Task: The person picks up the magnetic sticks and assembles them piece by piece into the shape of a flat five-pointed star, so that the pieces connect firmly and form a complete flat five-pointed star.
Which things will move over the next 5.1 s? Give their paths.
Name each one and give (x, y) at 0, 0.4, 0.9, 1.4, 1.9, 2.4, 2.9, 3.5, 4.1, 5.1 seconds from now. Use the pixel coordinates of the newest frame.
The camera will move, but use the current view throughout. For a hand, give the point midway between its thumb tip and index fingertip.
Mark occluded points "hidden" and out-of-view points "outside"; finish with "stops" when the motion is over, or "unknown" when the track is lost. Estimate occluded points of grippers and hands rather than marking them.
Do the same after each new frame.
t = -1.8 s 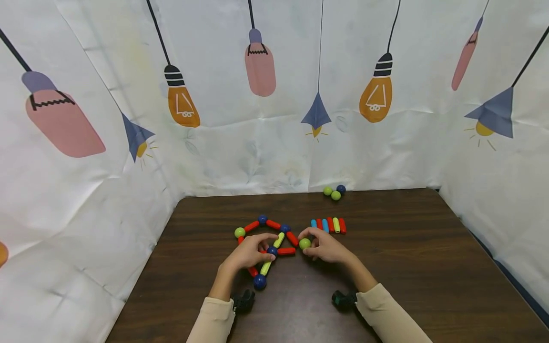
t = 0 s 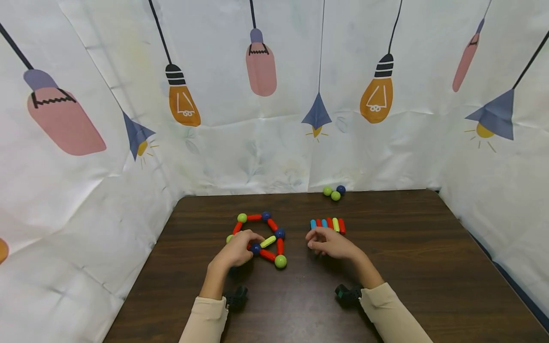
green magnetic ball: (280, 261) (274, 266) (272, 271) (266, 274) (265, 271) (265, 272) (265, 273) (265, 273) (264, 272) (263, 278)
red magnetic stick: (342, 226) (342, 226) (342, 226) (342, 225) (341, 225) (349, 228) (355, 234) (350, 245) (307, 251) (294, 251)
left hand: (247, 250) (258, 243) (270, 254) (269, 256) (268, 255) (268, 256) (267, 256) (268, 256) (261, 249) (256, 255)
right hand: (300, 244) (330, 220) (338, 222) (335, 222) (334, 223) (342, 227) (347, 231) (342, 246) (297, 253) (290, 247)

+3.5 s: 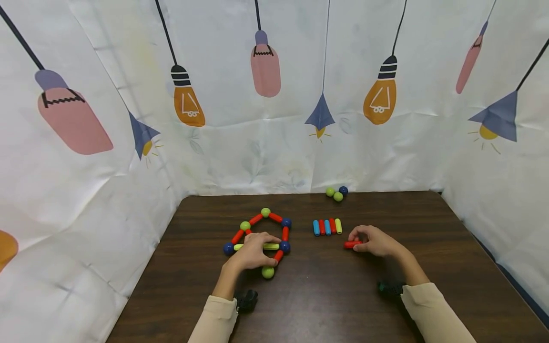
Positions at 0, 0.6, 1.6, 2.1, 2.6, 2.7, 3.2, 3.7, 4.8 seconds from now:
red magnetic stick: (353, 245) (310, 250) (297, 251) (298, 251) stops
yellow-green magnetic stick: (339, 226) (339, 226) (339, 226) (339, 226) (338, 226) (338, 226) (340, 226) (353, 235) (336, 239)
left hand: (271, 255) (264, 249) (259, 255) stops
right hand: (345, 247) (300, 253) (293, 247) (326, 225) (333, 224) (332, 224) (333, 225) (346, 235) (326, 242)

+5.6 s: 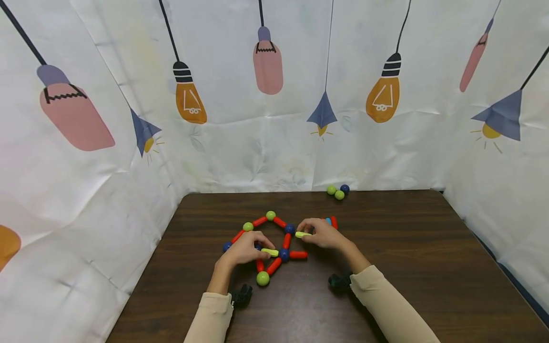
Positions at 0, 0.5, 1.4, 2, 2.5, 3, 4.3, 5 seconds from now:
green magnetic ball: (340, 194) (340, 194) (340, 194) (340, 194) (340, 194) (340, 194) (349, 209) (338, 233)
left hand: (264, 257) (262, 257) (272, 249) (277, 253) stops
right hand: (292, 238) (291, 239) (298, 241) (303, 238) (336, 204) (339, 197) (338, 210) (326, 235)

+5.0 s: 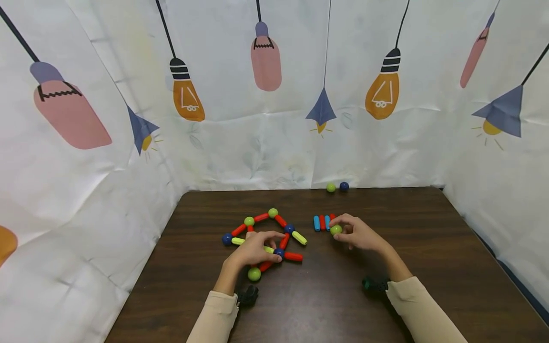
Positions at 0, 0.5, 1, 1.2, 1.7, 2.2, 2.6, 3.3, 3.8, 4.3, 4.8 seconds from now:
green magnetic ball: (254, 273) (254, 274) (254, 274) (254, 274) (254, 274) (255, 274) (256, 274) (258, 275) (255, 274) (242, 257) (230, 241)
red magnetic stick: (293, 256) (294, 256) (293, 257) (293, 257) (294, 256) (294, 256) (295, 255) (295, 252) (295, 252) (283, 261) (268, 259)
yellow-green magnetic stick: (299, 237) (299, 237) (298, 238) (298, 238) (298, 238) (298, 239) (298, 238) (299, 238) (299, 240) (293, 250) (280, 252)
green magnetic ball: (336, 231) (318, 244) (311, 245) (310, 247) (309, 248) (308, 249) (308, 248) (309, 249) (308, 250) (296, 264) (275, 267)
left hand: (275, 251) (275, 251) (275, 250) (275, 250) (278, 249) (281, 249) (282, 250) (286, 257) (281, 246) (269, 253) (268, 243)
right hand: (325, 233) (306, 247) (300, 249) (299, 249) (298, 251) (297, 252) (297, 251) (298, 252) (299, 252) (301, 249) (317, 232)

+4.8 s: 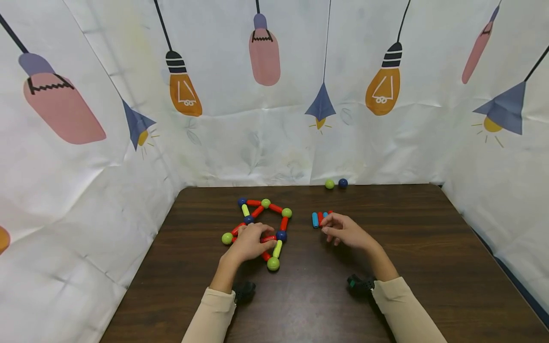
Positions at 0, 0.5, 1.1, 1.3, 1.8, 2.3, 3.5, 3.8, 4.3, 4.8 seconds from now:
red magnetic stick: (331, 213) (331, 213) (333, 219) (332, 219) (332, 219) (344, 222) (341, 242) (322, 239) (295, 242) (293, 241)
right hand: (316, 229) (334, 218) (327, 217) (325, 216) (324, 217) (336, 221) (336, 244) (317, 241) (290, 243) (290, 241)

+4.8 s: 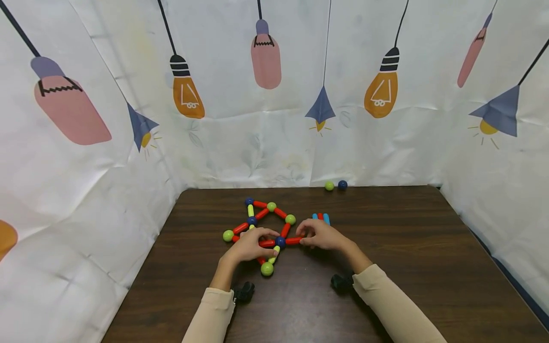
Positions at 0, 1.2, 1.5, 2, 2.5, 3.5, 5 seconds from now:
green magnetic ball: (267, 269) (265, 270) (264, 270) (263, 270) (262, 271) (258, 269) (256, 269)
light blue magnetic stick: (327, 219) (327, 219) (326, 220) (336, 223) (346, 230) (314, 232) (298, 232)
right hand: (291, 241) (321, 219) (316, 219) (327, 222) (339, 232) (307, 234) (293, 234)

